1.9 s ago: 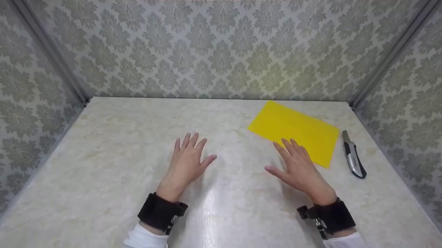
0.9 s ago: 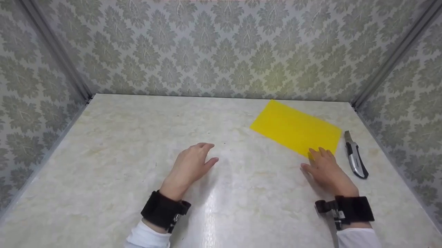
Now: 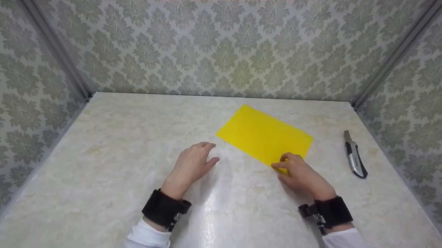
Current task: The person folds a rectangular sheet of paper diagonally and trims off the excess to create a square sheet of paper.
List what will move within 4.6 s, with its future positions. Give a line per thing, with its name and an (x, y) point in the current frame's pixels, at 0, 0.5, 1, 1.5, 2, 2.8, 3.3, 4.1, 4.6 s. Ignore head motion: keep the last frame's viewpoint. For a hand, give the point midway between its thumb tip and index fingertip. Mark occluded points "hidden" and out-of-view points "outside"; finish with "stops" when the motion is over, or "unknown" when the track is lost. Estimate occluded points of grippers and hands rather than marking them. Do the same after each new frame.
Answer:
yellow sheet of paper: (265, 138) (250, 144) (238, 151) (231, 154) (230, 153) (230, 154) (229, 151) (233, 159) (233, 161)
left hand: (213, 151) (220, 155) (232, 167) (238, 179) (236, 177) (235, 178) (230, 176) (234, 163) (236, 178)
right hand: (271, 168) (258, 173) (249, 181) (246, 182) (248, 182) (263, 173) (263, 170) (267, 156) (260, 164)

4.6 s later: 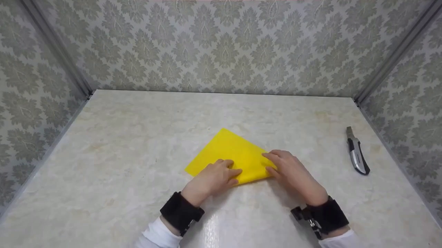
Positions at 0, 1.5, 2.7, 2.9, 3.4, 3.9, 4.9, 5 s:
yellow sheet of paper: (233, 158) (231, 156) (231, 155) (232, 156) (231, 156) (231, 157) (234, 170) (234, 170)
right hand: (260, 162) (245, 176) (244, 178) (244, 178) (244, 177) (245, 178) (252, 177) (252, 177)

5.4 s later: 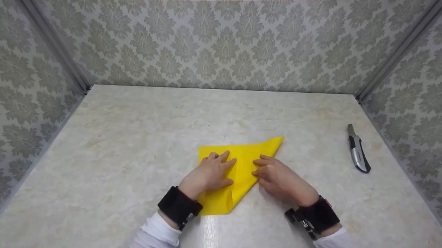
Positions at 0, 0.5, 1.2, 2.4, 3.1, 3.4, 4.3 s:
right hand: (252, 174) (249, 174) (249, 174) (269, 157) stops

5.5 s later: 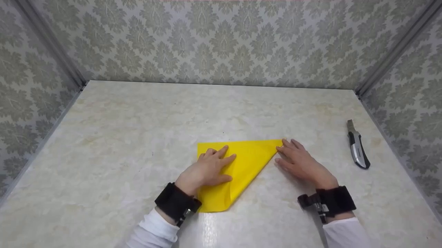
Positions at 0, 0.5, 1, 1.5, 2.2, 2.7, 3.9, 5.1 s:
yellow sheet of paper: (233, 165) (233, 164) (233, 165) (233, 165) (233, 165) (235, 160) (230, 147) (232, 144)
left hand: (230, 164) (230, 164) (231, 165) (233, 168) (233, 168) (233, 172) (232, 177) (214, 157)
right hand: (272, 153) (274, 154) (275, 155) (272, 153) (271, 154) (274, 153) (277, 159) (264, 163)

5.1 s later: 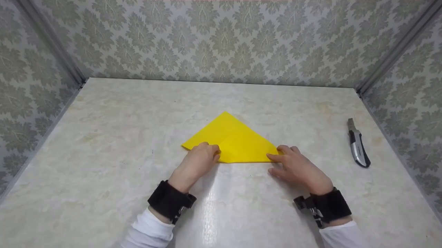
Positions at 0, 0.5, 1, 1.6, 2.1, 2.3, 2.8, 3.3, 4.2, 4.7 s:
left hand: (215, 155) (213, 153) (210, 153) (218, 156) (214, 157) (214, 158) (215, 158) (217, 159) (243, 174) (243, 174)

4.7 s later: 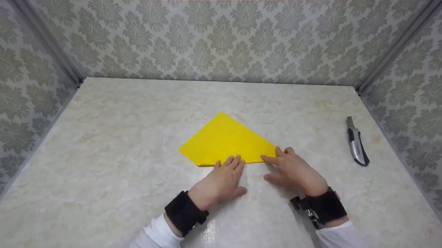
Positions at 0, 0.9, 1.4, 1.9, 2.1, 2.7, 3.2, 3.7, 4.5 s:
right hand: (260, 165) (261, 164) (262, 165) (260, 164) (250, 168) (252, 169) (277, 165) (288, 164) (295, 160)

